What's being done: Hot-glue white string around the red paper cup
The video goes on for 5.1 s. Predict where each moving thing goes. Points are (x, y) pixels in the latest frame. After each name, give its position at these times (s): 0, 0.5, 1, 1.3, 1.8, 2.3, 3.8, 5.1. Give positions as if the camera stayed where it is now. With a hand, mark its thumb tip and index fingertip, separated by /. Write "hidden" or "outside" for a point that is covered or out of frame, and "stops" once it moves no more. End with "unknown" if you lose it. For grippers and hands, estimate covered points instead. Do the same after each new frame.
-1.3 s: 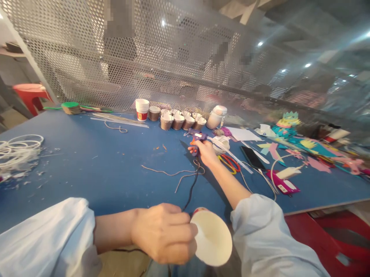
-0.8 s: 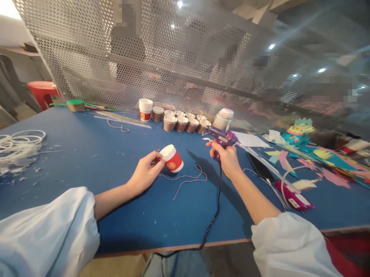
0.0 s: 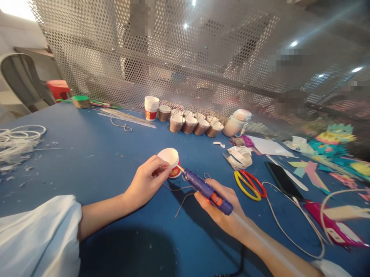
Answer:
red and white paper cup: (171, 163) (173, 165) (174, 166) (174, 168) (175, 170) (175, 170) (175, 169) (176, 173)

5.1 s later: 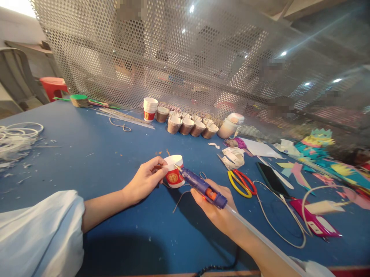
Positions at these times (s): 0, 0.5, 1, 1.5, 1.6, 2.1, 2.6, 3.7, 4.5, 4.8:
red and white paper cup: (175, 171) (175, 171) (175, 169) (173, 166) (172, 165) (168, 159) (168, 159) (182, 184) stops
purple hot glue gun: (203, 188) (204, 188) (215, 176) (213, 157) (212, 157) (214, 160) stops
piece of white string: (184, 192) (184, 192) (184, 192) (184, 192) (184, 192) (184, 192) (179, 193) (213, 186) (200, 186) (199, 186)
left hand: (171, 168)/(166, 172) (171, 168)/(167, 172) (171, 168)/(167, 172) (168, 168)/(164, 170) (168, 168)/(163, 170) (161, 160)/(159, 161) (163, 161)/(160, 162) (179, 184)/(173, 183) (181, 187)/(176, 187) (180, 185)/(176, 189)
right hand: (194, 189)/(198, 197) (195, 189)/(201, 199) (202, 179)/(206, 191) (211, 156)/(208, 160) (208, 157)/(208, 158) (226, 173)/(229, 174) (177, 209)/(174, 210) (193, 185)/(187, 184) (188, 183)/(185, 187) (188, 184)/(184, 188)

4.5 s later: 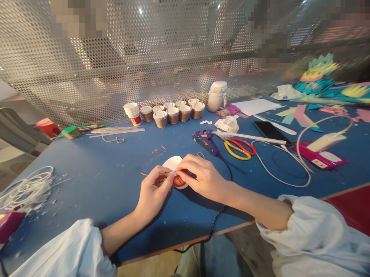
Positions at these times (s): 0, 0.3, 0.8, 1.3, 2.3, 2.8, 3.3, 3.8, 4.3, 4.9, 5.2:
red and white paper cup: (176, 172) (175, 171) (173, 168) (173, 167) (173, 166) (172, 164) (172, 164) (173, 166) (172, 163) (168, 164) (166, 162)
piece of white string: (176, 172) (176, 172) (176, 174) (177, 174) (179, 171) (178, 166) (179, 168) (179, 169) (180, 167) (188, 166) (187, 168)
left hand: (175, 175)/(173, 177) (174, 174)/(173, 178) (173, 174)/(172, 180) (171, 176)/(172, 181) (171, 176)/(172, 182) (170, 173)/(169, 175) (172, 174)/(172, 179) (173, 175)/(174, 181) (167, 173)/(167, 177) (159, 161)/(159, 164) (157, 161)/(158, 164)
right hand: (180, 170)/(178, 175) (179, 171)/(177, 175) (179, 173)/(182, 176) (182, 169)/(184, 175) (184, 167)/(185, 171) (183, 168)/(185, 169) (181, 167)/(183, 171) (183, 165)/(184, 171) (186, 160)/(185, 164) (197, 147)/(201, 156) (216, 147)/(230, 154)

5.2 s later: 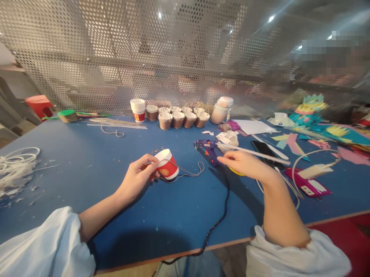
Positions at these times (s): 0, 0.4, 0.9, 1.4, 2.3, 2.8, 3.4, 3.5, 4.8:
red and white paper cup: (167, 165) (166, 164) (162, 163) (160, 160) (164, 168) stops
purple hot glue gun: (207, 148) (206, 147) (203, 145) (195, 168) (189, 185) (188, 184) (188, 184) (189, 182) (191, 185)
piece of white string: (188, 174) (187, 175) (178, 176) (173, 179) (171, 183) (170, 182) (172, 182) stops
left hand: (159, 162)/(159, 165) (163, 167)/(161, 166) (160, 163)/(159, 166) (160, 163)/(157, 167) (163, 167)/(161, 170) (162, 168)/(161, 172) (161, 168)/(160, 172) (161, 168)/(159, 172) (162, 170)/(160, 174)
right hand: (217, 158)/(229, 167) (205, 152)/(206, 147) (200, 150)/(200, 149) (193, 170)/(192, 170) (185, 184)/(189, 186) (184, 183)/(186, 184) (184, 182)/(188, 184) (186, 182)/(189, 187) (186, 185)/(190, 189)

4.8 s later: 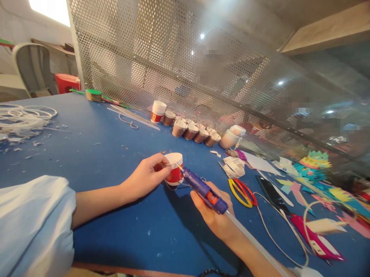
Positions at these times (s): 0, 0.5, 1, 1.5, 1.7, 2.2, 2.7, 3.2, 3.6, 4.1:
red and white paper cup: (175, 169) (174, 170) (175, 168) (175, 168) (176, 169) (176, 169) (174, 167) (174, 165) (172, 163) (170, 163)
purple hot glue gun: (204, 191) (203, 192) (208, 187) (210, 185) (210, 188) (210, 186) (208, 161) (206, 165) (207, 161) (207, 161)
piece of white string: (180, 185) (179, 187) (182, 185) (183, 184) (184, 185) (184, 185) (187, 186) (185, 186) (172, 187) (171, 187)
left hand: (173, 168)/(168, 172) (173, 169)/(168, 172) (172, 169)/(167, 172) (172, 168)/(167, 172) (172, 168)/(167, 172) (173, 167)/(167, 172) (169, 168)/(169, 169) (171, 163)/(168, 167) (171, 162)/(169, 164) (170, 163)/(168, 168)
right hand: (193, 191)/(196, 197) (193, 193)/(195, 198) (197, 188)/(199, 199) (198, 187)/(204, 200) (198, 187)/(203, 200) (198, 187)/(203, 201) (203, 162)/(200, 166) (213, 168)/(216, 176) (182, 172)/(183, 174) (177, 165)/(175, 169)

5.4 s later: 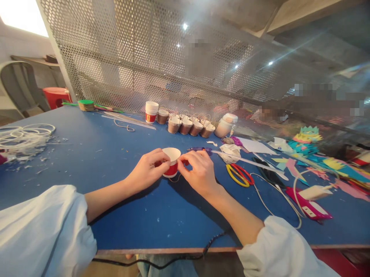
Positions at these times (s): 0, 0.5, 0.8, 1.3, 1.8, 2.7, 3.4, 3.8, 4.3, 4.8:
red and white paper cup: (171, 162) (173, 162) (172, 159) (173, 160) (173, 161) (173, 158) (167, 151) (169, 154) (169, 153) (165, 151)
purple hot glue gun: (202, 151) (202, 151) (202, 151) (202, 151) (202, 151) (202, 151) (202, 151) (198, 149) (202, 146) (196, 165)
piece of white string: (175, 180) (176, 179) (176, 178) (175, 181) (174, 180) (175, 180) (178, 170) (180, 170) (178, 170) (173, 176)
left hand: (170, 162)/(168, 170) (169, 159)/(168, 165) (169, 161)/(167, 166) (172, 163)/(172, 168) (170, 163)/(171, 168) (168, 164)/(168, 169) (168, 152)/(167, 156) (169, 157)/(166, 158) (165, 156)/(162, 157) (164, 152)/(160, 155)
right hand: (182, 159)/(180, 163) (186, 156)/(184, 161) (182, 160)/(183, 160) (182, 160)/(180, 162) (185, 160)/(184, 165) (187, 157)/(186, 162) (209, 166)/(222, 174) (196, 154)/(197, 155) (197, 156)/(195, 152) (184, 169)/(189, 173)

